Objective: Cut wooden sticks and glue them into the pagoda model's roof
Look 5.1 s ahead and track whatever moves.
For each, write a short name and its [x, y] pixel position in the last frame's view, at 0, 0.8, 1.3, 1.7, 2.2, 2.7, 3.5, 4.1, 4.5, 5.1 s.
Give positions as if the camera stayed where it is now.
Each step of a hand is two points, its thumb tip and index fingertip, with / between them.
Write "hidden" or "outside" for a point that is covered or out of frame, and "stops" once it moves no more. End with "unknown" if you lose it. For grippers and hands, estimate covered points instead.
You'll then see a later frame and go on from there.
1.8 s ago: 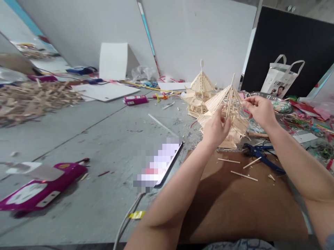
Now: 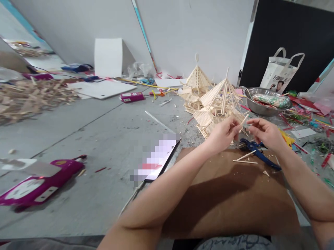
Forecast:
thin wooden stick: [244, 121] [232, 110] [228, 105] [226, 105] stops
left hand: [240, 127]/[239, 132] [233, 118]/[232, 124] [227, 112]/[229, 122] [227, 110]/[227, 119] [230, 114]/[224, 119] stops
right hand: [247, 130]/[245, 127] [228, 94]/[235, 100] [226, 97]/[232, 96] [223, 98]/[227, 99] stops

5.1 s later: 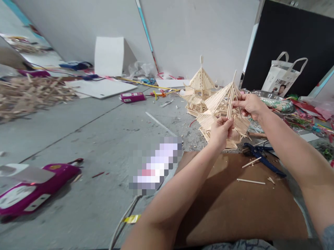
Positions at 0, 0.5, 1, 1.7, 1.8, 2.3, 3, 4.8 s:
thin wooden stick: [231, 110] [241, 113] [258, 142] [259, 120] [256, 118] [242, 110] [233, 110] [231, 108]
thin wooden stick: [252, 162] [252, 162] [249, 163] [238, 149] stops
left hand: [235, 117]/[229, 123] [245, 127]/[239, 132] [250, 150]/[248, 155] [228, 156]/[229, 158] [236, 151]/[234, 155] [242, 125]/[242, 131] [236, 120]/[233, 127] [232, 119]/[233, 121]
right hand: [229, 104]/[233, 103] [259, 107]/[259, 105] [257, 162]/[254, 161] [252, 125]/[253, 124] [252, 118]/[251, 122] [238, 109]/[239, 114] [233, 103]/[235, 103] [288, 144]/[292, 150]

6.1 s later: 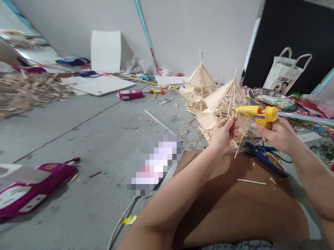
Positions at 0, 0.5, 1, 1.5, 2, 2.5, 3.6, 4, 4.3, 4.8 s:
yellow hot glue gun: [258, 115] [256, 114] [256, 114] [258, 112] [260, 108] [260, 111] [256, 116] [258, 106] [259, 102] [271, 96]
right hand: [253, 125]/[257, 131] [251, 125]/[255, 131] [250, 124]/[255, 131] [251, 122]/[255, 129] [252, 120]/[257, 126] [253, 123]/[258, 130] [251, 127]/[256, 134] [252, 116]/[256, 122] [252, 112]/[254, 118] [261, 105]/[259, 109]

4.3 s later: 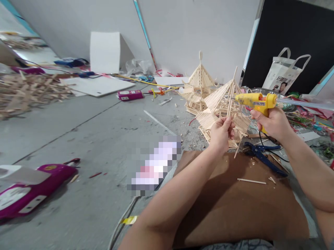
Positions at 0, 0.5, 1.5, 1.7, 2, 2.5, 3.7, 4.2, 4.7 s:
yellow hot glue gun: [258, 101] [269, 96] [282, 137] [281, 138] [279, 140] hidden hidden [289, 141] [289, 141]
thin wooden stick: [238, 148] [238, 148] [238, 148] [240, 147] [242, 148] [245, 150] [243, 106] [257, 141] [260, 144]
left hand: [232, 115]/[231, 121] [233, 116]/[231, 120] [247, 184]/[245, 180] [238, 164]/[239, 166] [238, 157]/[235, 156] [234, 157]/[234, 158] [241, 125]/[237, 131] [231, 153]/[230, 156] [226, 154]/[227, 156]
right hand: [251, 112]/[254, 118] [260, 105]/[258, 109] [282, 134]/[280, 139] [283, 135]/[281, 143] [283, 136]/[284, 147] unknown

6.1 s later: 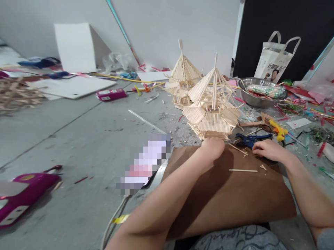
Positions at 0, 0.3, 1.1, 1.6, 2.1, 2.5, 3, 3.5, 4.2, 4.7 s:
left hand: [218, 146]/[219, 148] [220, 147]/[220, 148] [220, 143]/[221, 144] [215, 141]/[216, 143] [217, 142]/[218, 143] [220, 143]/[221, 144] [227, 133]/[227, 135] [225, 105]/[227, 107] [233, 110]/[231, 119] [232, 138]/[230, 143]
right hand: [254, 151]/[254, 154] [252, 151]/[252, 154] [243, 128]/[244, 129] [243, 130]/[245, 129] [247, 128]/[249, 130] [241, 129]/[242, 130] [230, 120]/[234, 117] [231, 95]/[238, 98] [227, 104]/[230, 105] [238, 143]/[235, 141]

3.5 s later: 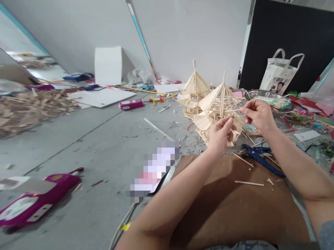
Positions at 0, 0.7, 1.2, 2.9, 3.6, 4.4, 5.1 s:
thin wooden stick: [275, 162] [275, 162] hidden [276, 154] [234, 112] [220, 103] [220, 104]
left hand: [233, 117]/[234, 119] [240, 122]/[239, 130] [239, 149]/[237, 154] [238, 157]/[233, 157] [236, 122]/[240, 130] [221, 112]/[223, 125] [221, 112]/[223, 121]
right hand: [238, 108]/[245, 111] [235, 116]/[237, 117] [244, 154]/[241, 152] [273, 151]/[273, 153] [236, 109]/[238, 110] [226, 98]/[230, 101] [223, 96]/[229, 91]

